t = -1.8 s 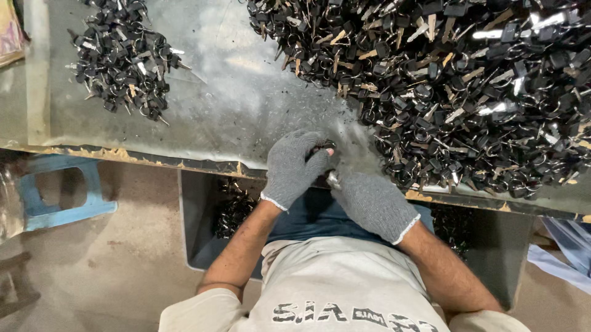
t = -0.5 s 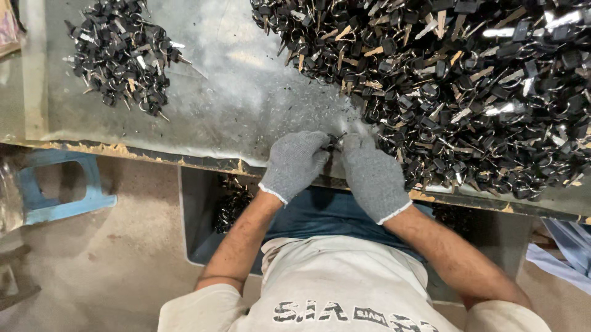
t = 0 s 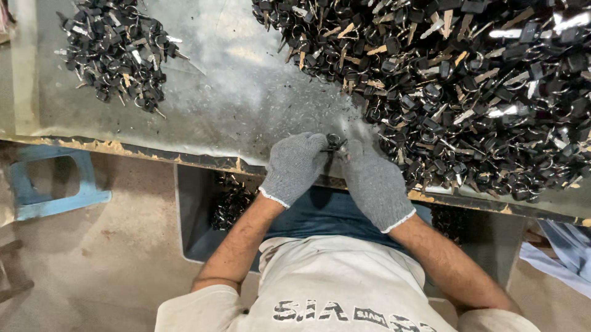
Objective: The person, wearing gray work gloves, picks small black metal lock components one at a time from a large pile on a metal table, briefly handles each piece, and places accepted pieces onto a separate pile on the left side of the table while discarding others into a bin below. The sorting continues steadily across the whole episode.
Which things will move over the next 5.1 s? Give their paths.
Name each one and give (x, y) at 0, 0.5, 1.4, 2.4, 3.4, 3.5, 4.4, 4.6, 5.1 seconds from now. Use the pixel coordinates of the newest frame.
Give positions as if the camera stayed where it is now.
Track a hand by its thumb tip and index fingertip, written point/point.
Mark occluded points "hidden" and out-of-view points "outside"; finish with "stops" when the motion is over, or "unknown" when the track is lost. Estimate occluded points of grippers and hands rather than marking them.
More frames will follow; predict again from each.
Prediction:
black-headed keys on ring: (333, 143) (334, 141) (337, 142) (325, 158) (333, 140) (333, 134) (338, 128) (341, 135) (338, 141)
small metal trimming tool: (341, 152) (345, 147) (352, 139) (337, 172) (343, 147) (340, 151) (343, 140) (347, 151) (345, 151)
left hand: (325, 154)/(324, 147) (324, 153)/(325, 146) (325, 160)/(323, 149) (326, 149)/(335, 138) (325, 151)/(326, 133) (326, 147)/(328, 135) (324, 148)/(323, 128) (325, 153)/(324, 139) (328, 157)/(328, 149)
right hand: (344, 157)/(352, 131) (347, 158)/(350, 119) (351, 157)/(361, 125) (336, 186)/(343, 170) (342, 163)/(345, 129) (349, 153)/(354, 119) (335, 160)/(340, 150) (350, 166)/(357, 138) (342, 152)/(356, 131)

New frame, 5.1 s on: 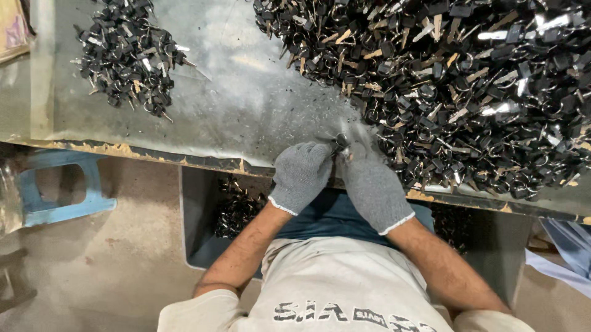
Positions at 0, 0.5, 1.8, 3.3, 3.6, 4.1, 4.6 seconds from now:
black-headed keys on ring: (339, 143) (184, 54) stops
black-headed keys on ring: hidden hidden (338, 135) (327, 150) (336, 144) (327, 142) (333, 137)
small metal trimming tool: (345, 153) (336, 151) (346, 145) (342, 166) (348, 149) hidden hidden
left hand: (330, 159)/(329, 151) (324, 55)/(331, 42) (326, 156)/(325, 133) (318, 163)/(317, 146) (324, 149)/(321, 123) (320, 155)/(323, 141) (322, 154)/(325, 144)
right hand: (342, 154)/(356, 133) (336, 166)/(350, 123) (345, 162)/(353, 130) (341, 173)/(346, 139) (353, 173)/(340, 160) (342, 162)/(348, 146) (343, 157)/(347, 136)

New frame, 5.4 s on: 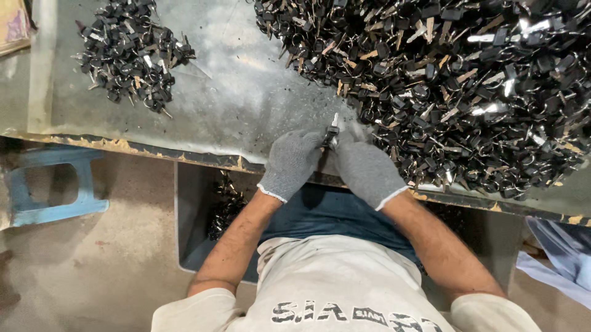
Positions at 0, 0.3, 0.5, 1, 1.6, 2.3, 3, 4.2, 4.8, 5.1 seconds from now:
black-headed keys on ring: (331, 134) (327, 130) (327, 129) (329, 135) (331, 141) (333, 142) (209, 90) (186, 53) stops
left hand: (320, 149)/(322, 138) (320, 150)/(317, 137) (316, 148)/(319, 139) (314, 154)/(322, 138) (320, 153)/(319, 143) (318, 158)/(323, 143) (305, 99)/(308, 83) (325, 151)/(328, 140) (323, 154)/(326, 143) (320, 156)/(322, 132)
right hand: (339, 154)/(346, 139) (335, 163)/(342, 137) (339, 144)/(344, 109) (333, 165)/(334, 155) (339, 165)/(344, 126) (338, 156)/(340, 151) (334, 163)/(346, 128) (346, 155)/(352, 127) (344, 168)/(350, 138) (342, 164)/(351, 137)

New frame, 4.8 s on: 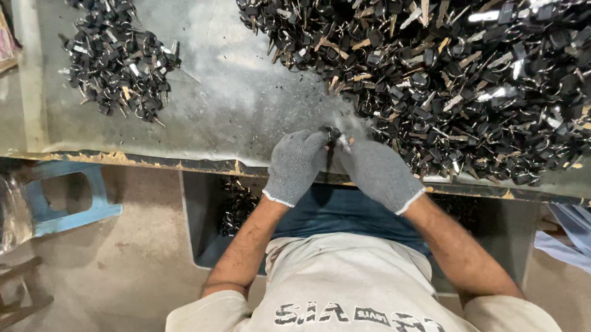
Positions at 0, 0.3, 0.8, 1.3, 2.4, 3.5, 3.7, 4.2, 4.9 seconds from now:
black-headed keys on ring: (331, 134) (331, 128) (330, 134) (331, 144) (332, 145) (337, 136) (328, 141) (334, 139) (177, 82)
small metal trimming tool: (344, 141) (341, 144) (341, 139) (338, 156) (347, 160) (341, 156) (338, 161) (341, 148) (338, 155)
left hand: (324, 149)/(325, 138) (320, 151)/(320, 127) (321, 151)/(320, 127) (320, 150)/(321, 134) (312, 165)/(316, 142) (324, 157)/(320, 148) (323, 159)/(322, 151) (314, 144)/(311, 146) (329, 91)/(326, 78)
right hand: (346, 161)/(351, 129) (344, 158)/(351, 129) (337, 159)/(342, 152) (349, 165)/(351, 153) (346, 170)/(355, 135) (346, 163)/(351, 129) (342, 172)/(346, 128) stops

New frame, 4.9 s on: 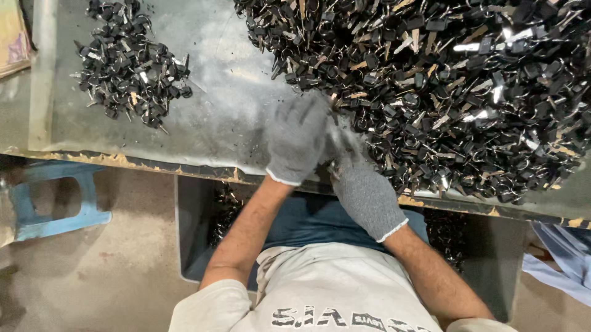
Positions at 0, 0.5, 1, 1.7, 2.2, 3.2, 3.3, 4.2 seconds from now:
black-headed keys on ring: hidden (329, 150) (330, 148) (335, 139) (333, 142) (338, 149) (338, 148) (332, 152)
small metal trimming tool: (333, 169) (334, 169) (340, 164) (339, 158) (338, 154) (331, 164) (330, 165) (336, 166)
left hand: (328, 107)/(325, 95) (323, 157)/(324, 145) (322, 163)/(322, 139) (320, 161)/(325, 147) (318, 162)/(323, 146) (318, 165)/(325, 148) (319, 164)/(326, 147) (322, 171)/(320, 168)
right hand: (335, 178)/(343, 140) (337, 183)/(345, 153) (338, 176)/(346, 150) (342, 163)/(347, 144) (336, 170)/(342, 149) (337, 186)/(341, 180) (333, 175)/(341, 169) (331, 179)/(337, 175)

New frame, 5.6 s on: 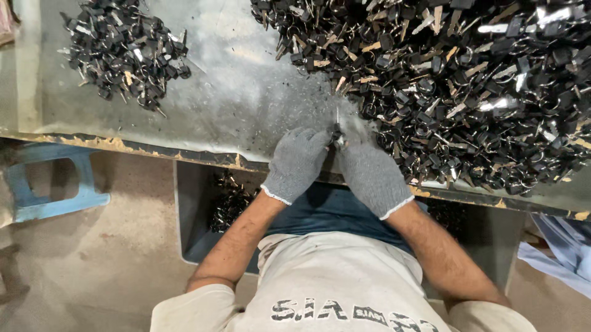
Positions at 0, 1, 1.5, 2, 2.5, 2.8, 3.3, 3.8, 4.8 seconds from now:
black-headed keys on ring: (335, 134) (333, 143) (336, 143) (177, 37) stops
black-headed keys on ring: hidden hidden hidden hidden (311, 83) (328, 120) (338, 130) (338, 131) (331, 128)
small metal trimming tool: (341, 141) (345, 151) (344, 149) (339, 146) (338, 147) (342, 154) (343, 148) (345, 143) (330, 146)
left hand: (324, 150)/(326, 136) (322, 152)/(320, 141) (326, 156)/(320, 152) (321, 72)/(309, 51) (318, 107)/(301, 104) (329, 124)/(328, 108) (321, 146)/(324, 130) (321, 148)/(321, 124) (318, 148)/(330, 131)
right hand: (342, 158)/(345, 122) (349, 161)/(349, 120) (343, 159)/(351, 124) (339, 159)/(349, 121) (335, 161)/(345, 119) (341, 166)/(349, 130) (343, 150)/(349, 147) (337, 159)/(341, 143) (336, 153)/(343, 129)

